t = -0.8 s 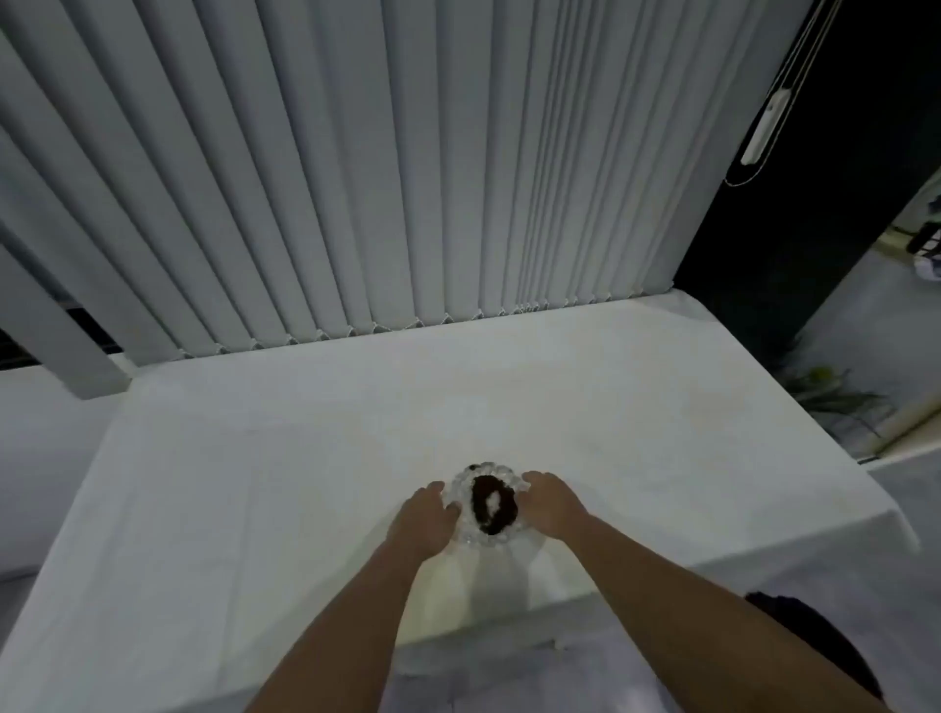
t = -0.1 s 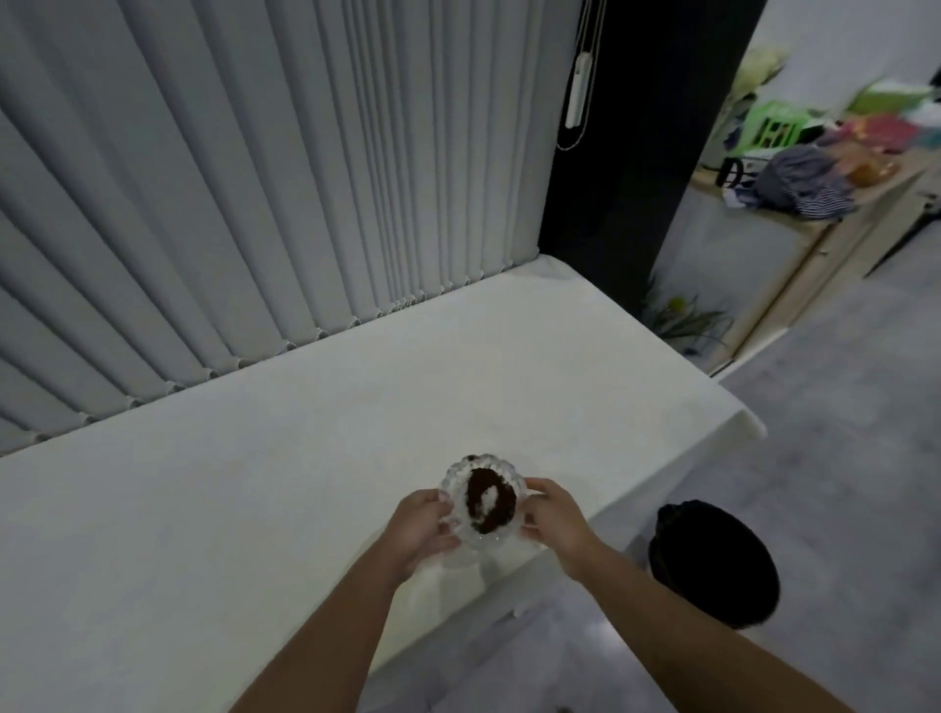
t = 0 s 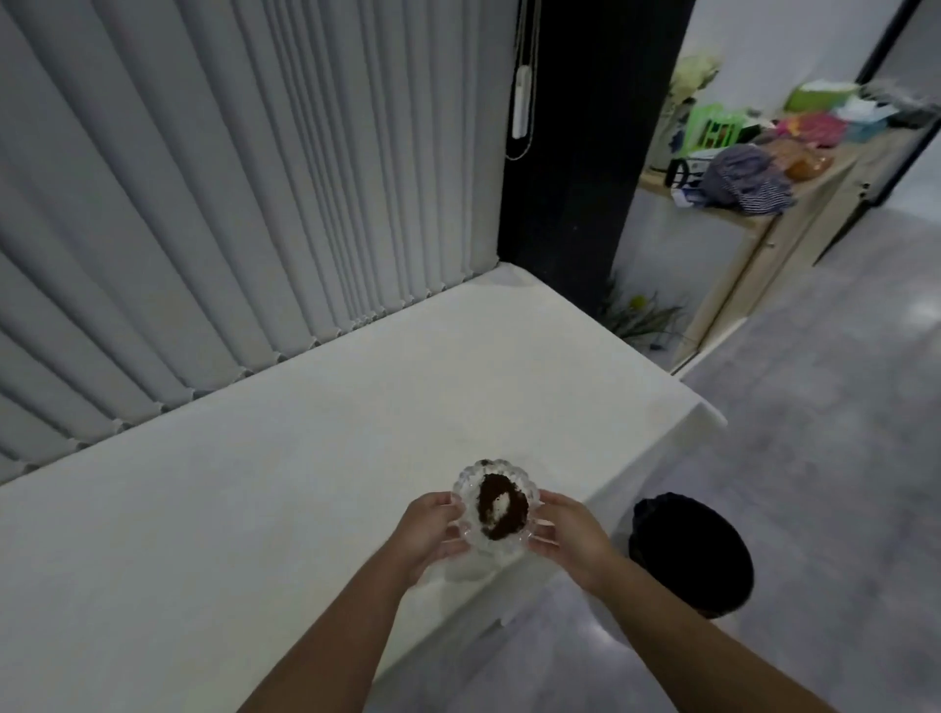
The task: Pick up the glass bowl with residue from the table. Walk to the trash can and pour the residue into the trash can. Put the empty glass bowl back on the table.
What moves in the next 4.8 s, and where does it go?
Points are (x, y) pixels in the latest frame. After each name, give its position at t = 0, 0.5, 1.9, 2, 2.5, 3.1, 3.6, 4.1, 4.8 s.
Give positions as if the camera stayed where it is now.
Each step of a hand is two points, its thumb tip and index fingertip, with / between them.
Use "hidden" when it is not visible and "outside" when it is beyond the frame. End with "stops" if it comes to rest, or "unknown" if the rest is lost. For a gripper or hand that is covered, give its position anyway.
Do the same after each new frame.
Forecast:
scalloped clear glass bowl: (496, 504) (753, 508) (718, 542) (719, 545) (705, 555) (692, 560) (687, 565) (696, 571) (784, 509)
left hand: (462, 514)/(470, 508) (721, 507)/(735, 504) (696, 531)/(709, 525) (694, 536)/(706, 525) (682, 548)/(690, 536) (645, 539)/(649, 511) (632, 535)/(640, 513) (638, 537)/(643, 525) (752, 487)/(742, 485)
right hand: (527, 515)/(519, 499) (778, 524)/(769, 502) (735, 555)/(733, 542) (737, 558)/(737, 542) (725, 570)/(724, 556) (703, 569)/(701, 554) (698, 578)/(699, 562) (701, 579)/(703, 569) (814, 517)/(796, 519)

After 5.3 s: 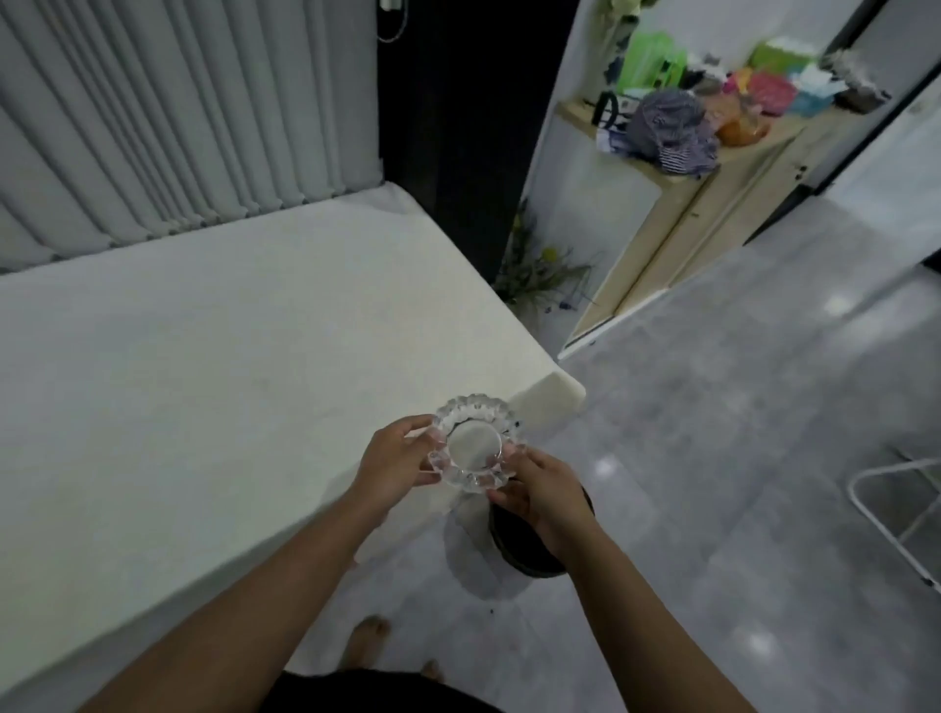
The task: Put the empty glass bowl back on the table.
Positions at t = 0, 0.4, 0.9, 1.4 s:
scalloped clear glass bowl: (475, 441) (271, 446) (94, 515) (92, 526)
left hand: (435, 430)/(438, 420) (217, 458)/(219, 443) (33, 553)/(32, 536) (32, 551)/(30, 561)
right hand: (505, 449)/(488, 461) (303, 447)/(302, 455) (141, 499)/(136, 510) (147, 503)/(149, 515)

